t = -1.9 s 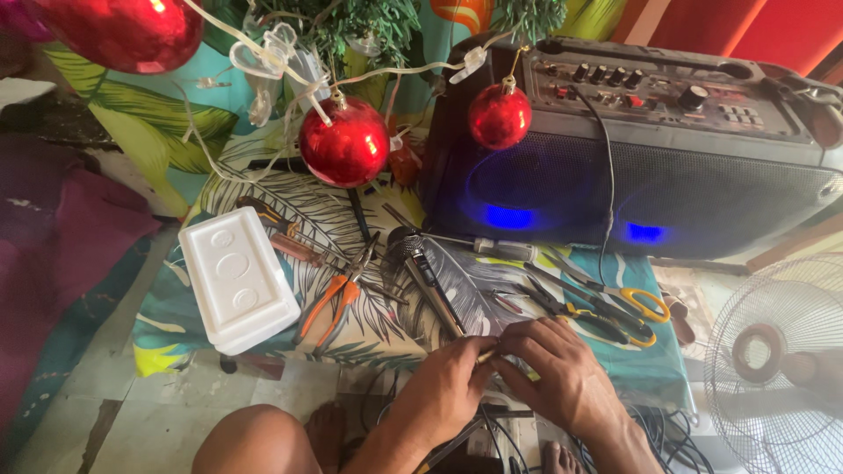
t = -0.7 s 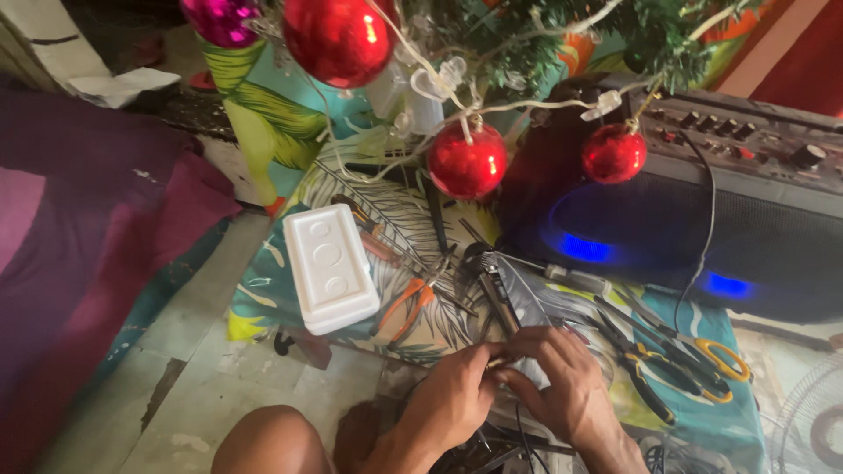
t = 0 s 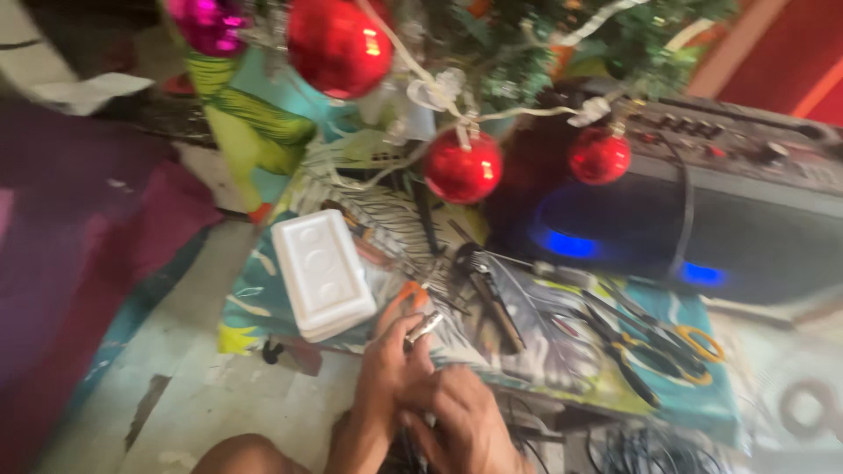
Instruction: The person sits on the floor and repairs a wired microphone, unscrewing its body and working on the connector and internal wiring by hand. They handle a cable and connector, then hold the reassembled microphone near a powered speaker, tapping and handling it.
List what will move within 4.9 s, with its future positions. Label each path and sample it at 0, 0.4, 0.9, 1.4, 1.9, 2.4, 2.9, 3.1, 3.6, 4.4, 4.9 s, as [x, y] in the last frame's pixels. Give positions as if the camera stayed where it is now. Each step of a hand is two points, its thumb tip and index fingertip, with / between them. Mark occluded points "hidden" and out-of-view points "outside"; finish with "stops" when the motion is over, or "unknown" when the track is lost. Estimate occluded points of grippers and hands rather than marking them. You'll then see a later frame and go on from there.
black microphone cable with metal connectors: [421, 330] [462, 327] [485, 323] [510, 334] [514, 342] [519, 349] [521, 351] [521, 351] [524, 350] [520, 336] [517, 331]
large screwdriver with grey and cream handle: [553, 273] [553, 273] [537, 286] [673, 345] [634, 386] [634, 380] [634, 384] [631, 384] [624, 392] [612, 393] [614, 392]
left hand: [425, 325]/[415, 316] [468, 336]/[464, 316] [493, 332]/[491, 312] [512, 344]/[509, 321] [517, 351]/[510, 333] [523, 357]/[521, 339] [525, 358]/[524, 340] [525, 359]/[524, 340] [526, 356]/[525, 337] [519, 348]/[519, 327] [515, 342]/[512, 321]
right hand: [415, 417]/[416, 398] [551, 293]/[564, 267] [547, 297]/[559, 277] [716, 352]/[718, 330] [657, 400]/[668, 376] [661, 389]/[681, 365] [665, 395]/[698, 374] [660, 398]/[692, 375] [646, 409]/[682, 386] [606, 417]/[629, 389] [620, 420]/[650, 379]

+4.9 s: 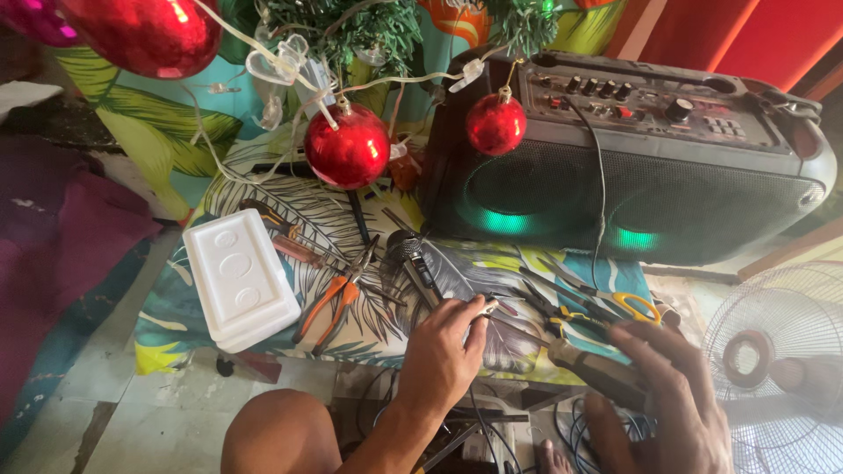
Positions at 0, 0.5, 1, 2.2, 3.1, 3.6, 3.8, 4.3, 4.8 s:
black microphone cable with metal connectors: [486, 308] [485, 304] [485, 301] [479, 295] [480, 291] [478, 289] [481, 290] [471, 289] [462, 289]
large screwdriver with grey and cream handle: [580, 362] [583, 355] [578, 357] [570, 362] [566, 362] [558, 364] [561, 372] [561, 370] [554, 364]
left hand: [485, 321]/[480, 298] [484, 317]/[478, 293] [482, 315]/[477, 290] [476, 310]/[470, 285] [476, 307]/[472, 284] [473, 304]/[468, 280] [477, 306]/[474, 281] [458, 288]/[468, 280] [453, 281]/[472, 289]
right hand: [596, 390]/[623, 342] [594, 376]/[625, 326] [593, 375]/[617, 334] [576, 386]/[594, 343] [581, 384]/[592, 359] [563, 388]/[569, 353] [568, 382]/[575, 356] [560, 390]/[565, 349] [555, 387]/[557, 348]

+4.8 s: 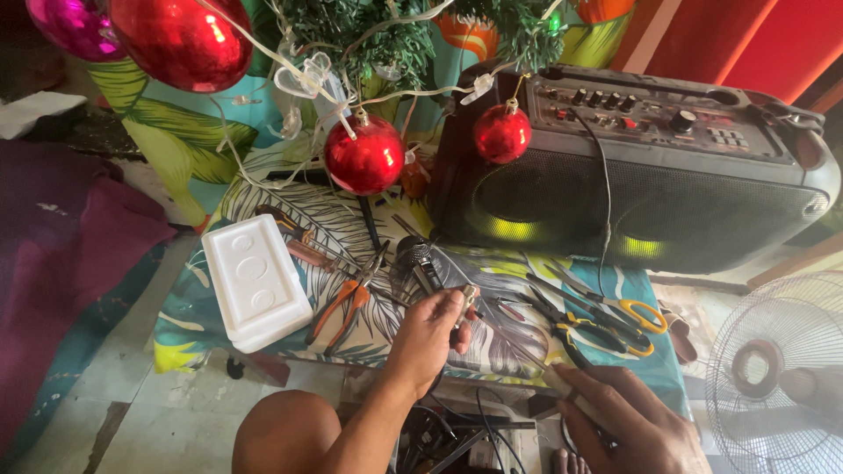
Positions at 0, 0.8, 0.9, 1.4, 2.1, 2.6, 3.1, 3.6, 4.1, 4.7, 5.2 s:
black microphone cable with metal connectors: [466, 302] [470, 303] [469, 303] [471, 300] [472, 296] [464, 288] [467, 293] [464, 286] [466, 294] [447, 277] [446, 292]
large screwdriver with grey and cream handle: [560, 381] [555, 381] [553, 380] [554, 383] [556, 383] [535, 382] [548, 388] [536, 381] [544, 384] [541, 325] [494, 293]
left hand: [457, 294]/[476, 302] [462, 298]/[479, 304] [462, 299]/[479, 305] [466, 298]/[483, 301] [467, 300]/[481, 290] [459, 289]/[476, 291] [464, 298]/[476, 287] [462, 291]/[475, 280] [463, 299]/[475, 284] [445, 286]/[459, 280] [443, 294]/[463, 302]
right hand: [561, 404]/[563, 364] [554, 408]/[558, 375] [556, 411]/[556, 374] [559, 410]/[561, 374] [573, 395]/[565, 365] [536, 412]/[522, 367] [557, 403]/[552, 363] [546, 406]/[540, 363] [560, 405]/[559, 383] [547, 341]/[539, 296] [505, 329]/[491, 290]

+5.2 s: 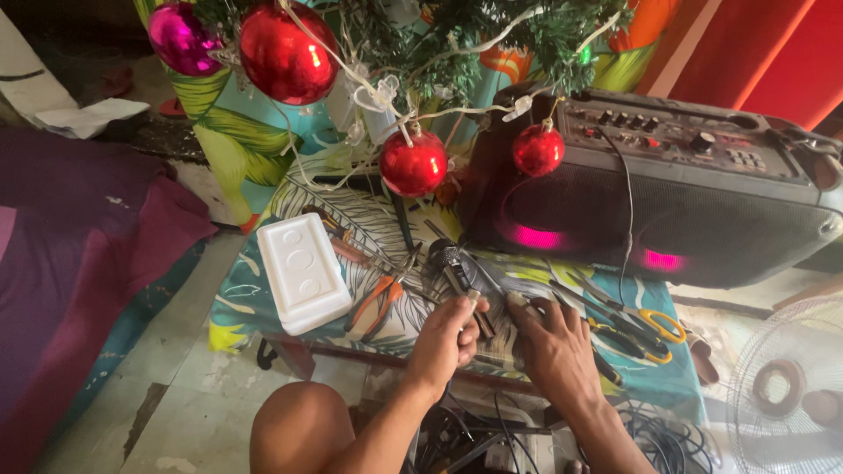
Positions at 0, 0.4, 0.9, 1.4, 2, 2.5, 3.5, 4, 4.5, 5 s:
black microphone cable with metal connectors: [470, 299] [496, 311] [511, 349] [470, 323] [530, 418] [509, 407] [510, 419] [495, 339] [427, 362] [481, 413]
left hand: [468, 301]/[486, 310] [495, 317]/[504, 312] [512, 369]/[508, 318] [472, 335]/[475, 325] [533, 432]/[519, 414] [528, 402]/[509, 388] [515, 412]/[497, 401] [480, 324]/[462, 327] [436, 319]/[428, 326] [499, 398]/[482, 385]
right hand: [527, 339]/[514, 300] [508, 347]/[508, 308] [522, 357]/[509, 349] [540, 367]/[533, 333] [582, 452]/[567, 437] [580, 444]/[574, 426] outside [465, 416]/[469, 370] [440, 400]/[483, 343] [509, 416]/[508, 409]

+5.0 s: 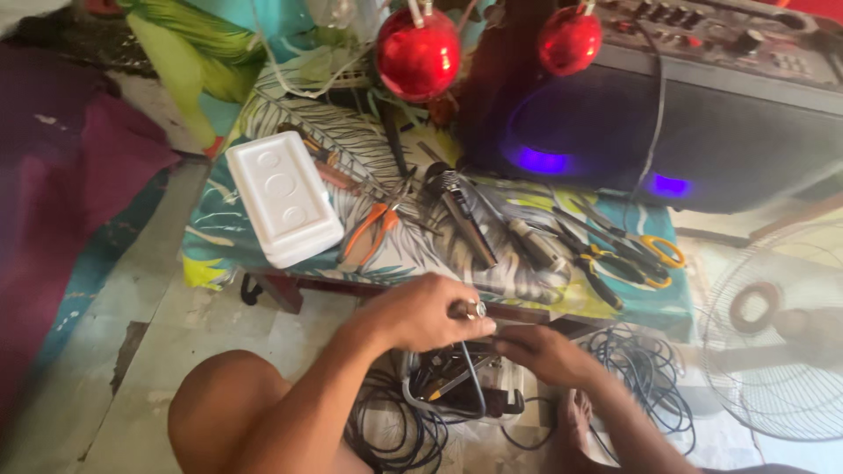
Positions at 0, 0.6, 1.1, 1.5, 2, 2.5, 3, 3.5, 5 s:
black handheld microphone: [464, 219] [464, 219] [464, 219] [464, 219] [464, 219] [441, 213] [428, 201] [430, 188] [424, 196]
black microphone cable with metal connectors: [465, 345] [543, 329] [502, 287] [499, 291] [507, 284] [544, 256] [500, 276] [482, 278] [485, 278]
left hand: [485, 331]/[467, 319] [491, 329]/[495, 311] [478, 257]/[483, 241] [483, 238]/[492, 239] [505, 247]/[507, 234] [460, 206]/[413, 192] [438, 189]/[391, 176] [409, 161]/[420, 168] [415, 189]/[414, 183]
right hand: [492, 347]/[490, 340] [612, 320]/[601, 296] [576, 324]/[555, 296] [562, 356]/[542, 285] [544, 283]/[534, 280] [545, 267]/[534, 265] [506, 280]/[483, 285] [496, 283]/[458, 283] [476, 295]/[484, 279]

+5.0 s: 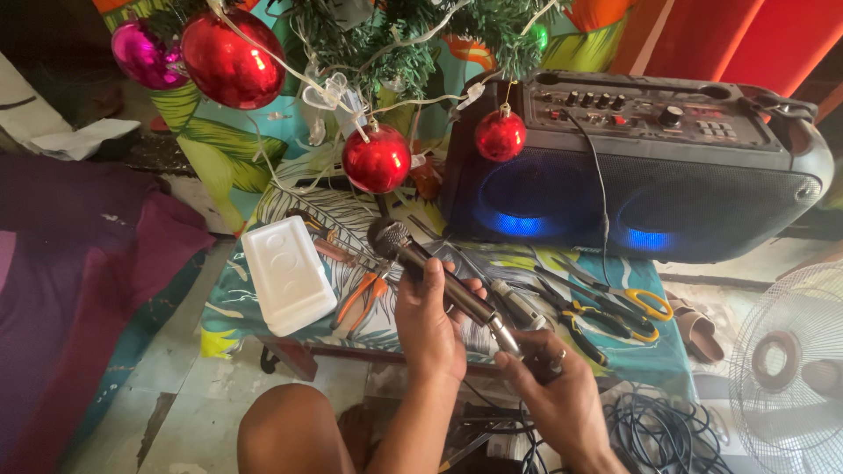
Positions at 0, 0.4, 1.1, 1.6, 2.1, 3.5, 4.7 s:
black handheld microphone: [435, 274] [442, 268] [426, 261] [418, 258] [416, 264] [416, 264] [423, 259]
black microphone cable with metal connectors: [508, 344] [503, 348] [473, 346] [522, 370] [505, 355] [528, 338] [575, 324]
left hand: [433, 262]/[433, 255] [455, 263]/[449, 255] [450, 255]/[440, 258] [438, 267]/[413, 261] [465, 292]/[439, 260] [521, 354]/[512, 344] [443, 270]/[417, 284]
right hand: [502, 361]/[510, 344] [499, 361]/[502, 350] [482, 345]/[479, 338] [545, 320]/[526, 309] [543, 312]/[524, 315] [558, 331]/[547, 321] [581, 318]/[561, 298]

